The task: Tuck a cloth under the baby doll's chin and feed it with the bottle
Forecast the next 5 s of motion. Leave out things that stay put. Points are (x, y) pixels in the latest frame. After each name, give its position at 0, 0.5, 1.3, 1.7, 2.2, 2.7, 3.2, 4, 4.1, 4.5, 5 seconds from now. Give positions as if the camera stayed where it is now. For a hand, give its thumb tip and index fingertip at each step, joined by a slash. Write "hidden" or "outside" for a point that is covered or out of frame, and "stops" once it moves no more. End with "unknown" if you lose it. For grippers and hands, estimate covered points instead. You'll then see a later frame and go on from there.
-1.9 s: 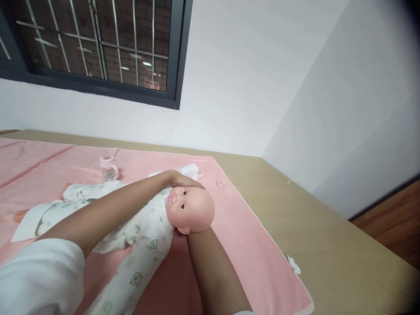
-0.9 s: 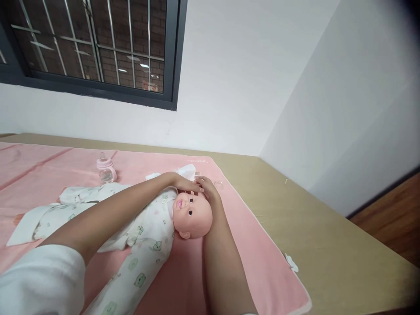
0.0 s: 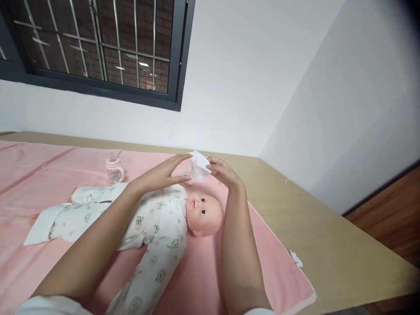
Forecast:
small white cloth: (199, 166) (184, 206) (174, 203) (179, 212) (177, 213) (174, 211) (180, 206) (184, 204) (186, 206) (186, 211) (183, 204)
left hand: (191, 177)/(193, 156) (180, 200)/(182, 192) (191, 192)/(181, 191) (187, 206)/(188, 208) (186, 206)/(185, 208) (183, 200)/(180, 202) (184, 195)/(188, 195) (189, 193)/(193, 193) (191, 196)/(194, 197) (192, 201)/(194, 202) (189, 193)/(192, 193)
right hand: (204, 167)/(205, 168) (189, 196)/(192, 191) (204, 170)/(201, 167) (201, 180)/(200, 180) stops

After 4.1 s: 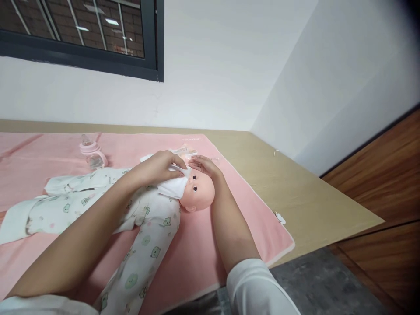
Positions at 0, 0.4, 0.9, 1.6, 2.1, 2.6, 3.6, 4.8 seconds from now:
small white cloth: (174, 184) (175, 189) (173, 182) (170, 193) (169, 190) (171, 184) (176, 189) (168, 175)
left hand: (182, 174)/(186, 174) (183, 179)/(186, 180) (180, 171)/(183, 171) (178, 184)/(173, 185) (175, 179)/(173, 181) (178, 173)/(185, 173) (184, 178)/(188, 178) (176, 160)/(179, 161)

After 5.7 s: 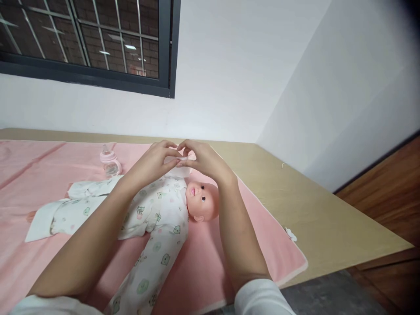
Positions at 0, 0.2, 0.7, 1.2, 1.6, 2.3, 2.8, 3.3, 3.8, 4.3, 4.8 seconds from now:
small white cloth: (179, 167) (179, 167) (195, 156) (203, 166) (196, 152) (192, 162) stops
baby bottle with pink handles: (110, 162) (110, 162) (110, 162) (110, 162) (110, 162) (109, 162) (109, 162) (111, 152) (175, 159) (179, 158) (189, 154)
clear plastic bottle cap: hidden hidden hidden hidden hidden hidden (220, 169) (227, 161) (200, 134) (187, 141) (198, 138)
left hand: (181, 158)/(184, 160) (182, 158)/(184, 160) (139, 136)/(140, 136) (105, 139)/(101, 136) (112, 141)/(96, 141) unknown
right hand: (177, 162)/(177, 153) (179, 159)/(178, 153) (203, 150)/(200, 142) (207, 161)/(208, 163) (200, 147)/(202, 147) (213, 154)/(211, 153) (218, 168)/(224, 163) (221, 165)/(230, 158) (199, 134)/(206, 117) (172, 158)/(195, 119) (179, 153)/(216, 119)

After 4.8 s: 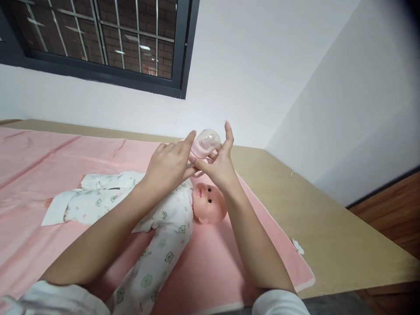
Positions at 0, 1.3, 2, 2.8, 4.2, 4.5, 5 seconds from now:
baby bottle with pink handles: (199, 156) (231, 165) stops
clear plastic bottle cap: (209, 140) (235, 157) stops
left hand: (195, 163)/(191, 133) (212, 275)/(206, 280) (206, 283)/(206, 278) (214, 302)/(219, 280) (211, 290)/(214, 275) stops
right hand: (190, 154)/(228, 122) (227, 166)/(241, 156) (241, 169)/(244, 167) (235, 180)/(236, 178) stops

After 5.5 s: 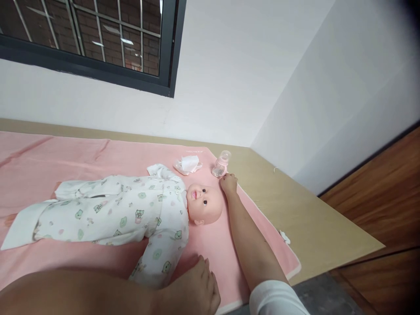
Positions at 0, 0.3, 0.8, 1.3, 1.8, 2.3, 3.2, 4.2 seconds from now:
baby bottle with pink handles: (220, 164) (220, 164) (220, 164) (221, 164) (220, 157) (187, 153) (172, 165) (123, 157)
clear plastic bottle cap: (225, 156) (225, 156) (225, 156) (225, 157) (225, 148) (193, 134) (199, 142) (218, 173)
left hand: (209, 292)/(212, 278) (209, 293)/(213, 278) (208, 290)/(212, 277) (203, 283)/(210, 274) (208, 235)/(214, 234) (181, 168)/(174, 140) (176, 170)/(173, 144) (125, 162)/(123, 149)
right hand: (224, 178)/(223, 176) (224, 178)/(224, 176) (231, 166)/(231, 160) (220, 166)/(230, 157) (217, 157)/(230, 149) (184, 155)/(193, 133) (197, 144)/(203, 126) (218, 169)/(223, 167)

